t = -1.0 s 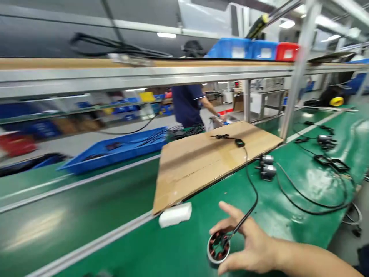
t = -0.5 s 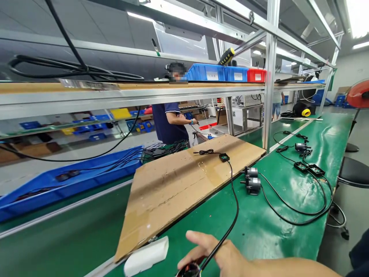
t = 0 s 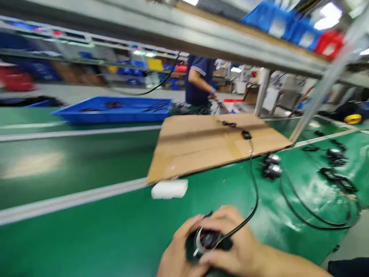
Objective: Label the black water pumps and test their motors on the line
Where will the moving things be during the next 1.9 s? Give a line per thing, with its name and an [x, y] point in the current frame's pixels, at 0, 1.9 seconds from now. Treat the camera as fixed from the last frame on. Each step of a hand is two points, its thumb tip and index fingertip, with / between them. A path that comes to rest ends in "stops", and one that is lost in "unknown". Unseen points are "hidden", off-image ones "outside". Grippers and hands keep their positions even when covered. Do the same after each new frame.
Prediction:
black pump housing: [199, 245] [195, 223]
motor stator with cable and controller: [208, 240] [197, 206]
left hand: [216, 250]/[201, 219] [202, 211]/[204, 207]
right hand: [202, 267]/[202, 223] [246, 166]/[248, 163]

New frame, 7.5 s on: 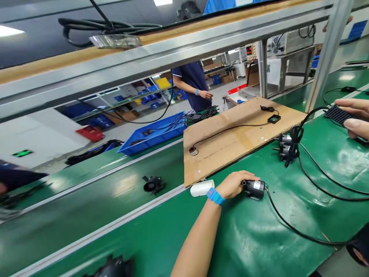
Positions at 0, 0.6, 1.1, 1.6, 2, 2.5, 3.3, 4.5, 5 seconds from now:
black pump housing: [253, 189] [252, 197] stops
black pump housing: [153, 185] [153, 190] [163, 193] [171, 230] [164, 244] [163, 254] outside [161, 268] [177, 260]
white label sheet: [202, 188] [202, 188] [202, 188] [197, 197] [201, 195] stops
left hand: [241, 186]/[262, 181] [174, 178]/[162, 181] [175, 191]/[167, 194] [193, 232]/[176, 238] [170, 248]/[173, 253] [180, 276]/[161, 269] outside outside outside/[136, 270]

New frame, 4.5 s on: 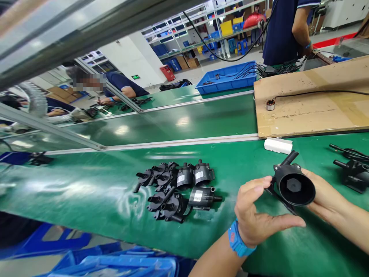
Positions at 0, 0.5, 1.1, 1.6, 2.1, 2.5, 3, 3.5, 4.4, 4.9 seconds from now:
black pump housing: [294, 185] [283, 186] [284, 193] [284, 193] [284, 193] [284, 193] [287, 192] [287, 192] [281, 196] [296, 199]
motor stator with cable and controller: [270, 105] [270, 105] [270, 105] [270, 105] [270, 105] [270, 105] [270, 105] [270, 105] [270, 105] [274, 96]
small white label sticker: hidden hidden hidden hidden hidden [299, 185] [291, 197] [290, 197] [277, 199] hidden
left hand: [309, 232]/[261, 189] [310, 230]/[261, 172] [297, 219]/[283, 175] [268, 157]/[267, 142] [268, 149]/[269, 141] [287, 194]/[267, 154] [289, 215]/[284, 194] [287, 213]/[287, 203] [289, 212]/[286, 187] unknown

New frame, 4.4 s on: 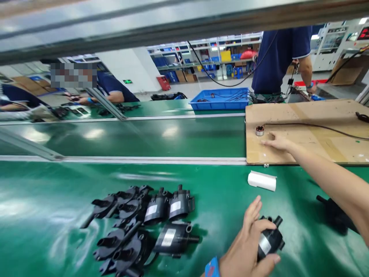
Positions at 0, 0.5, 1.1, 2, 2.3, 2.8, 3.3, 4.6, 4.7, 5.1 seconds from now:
black pump housing: [269, 239] [287, 246] [320, 259] [326, 260] [325, 256] [316, 249] [296, 233] [291, 233] [292, 234] [303, 240]
motor stator with cable and controller: [260, 131] [264, 129] outside [364, 272] [361, 266] [346, 256] [316, 235] [312, 234] [311, 234] [317, 243]
right hand: [263, 138]/[266, 135] [260, 136]/[272, 109] outside outside outside [364, 267]/[351, 243] [346, 242]/[339, 239] unknown

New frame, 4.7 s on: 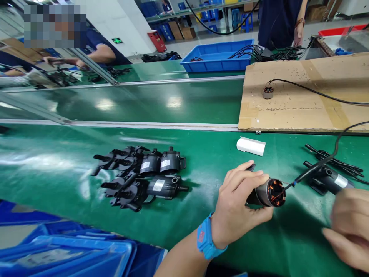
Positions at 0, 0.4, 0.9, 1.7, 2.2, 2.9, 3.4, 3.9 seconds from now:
black pump housing: [257, 192] [268, 198] [274, 191] [295, 201] [318, 198] [326, 188] outside outside
motor stator with cable and controller: [273, 193] [277, 200] [276, 189] [310, 200] [324, 205] [318, 199] outside hidden
small white label sticker: hidden hidden hidden [307, 202] [322, 196] [328, 187] outside outside
left hand: [267, 199]/[269, 182] [288, 224]/[271, 175] [287, 210]/[280, 184] [304, 204]/[305, 189] [300, 205]/[312, 188] [300, 190]/[336, 172] [366, 170]/outside [281, 82]/[274, 79]

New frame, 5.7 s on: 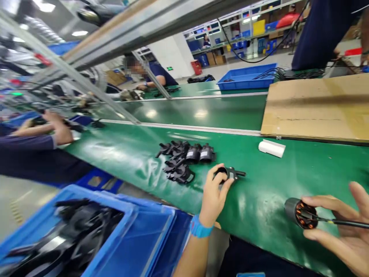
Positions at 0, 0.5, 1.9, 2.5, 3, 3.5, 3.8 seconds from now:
motor stator with cable and controller: [302, 213] [301, 203] [291, 190] [275, 184] [314, 215] [312, 214] hidden
black pump housing: [226, 175] [285, 200] [282, 189] [267, 194] [298, 210] [292, 209] hidden
black pump housing: [207, 154] [207, 154] [207, 154] [207, 154] [207, 154] [207, 154] [225, 157]
left hand: [231, 178]/[230, 183] [306, 231]/[287, 183] [298, 201]/[293, 172] [284, 206]/[275, 180] [306, 235]/[313, 198] [211, 151]/[204, 156] [222, 156]/[220, 156]
right hand: [316, 233]/[353, 189] [311, 214]/[337, 168] [299, 204]/[299, 171] outside unknown

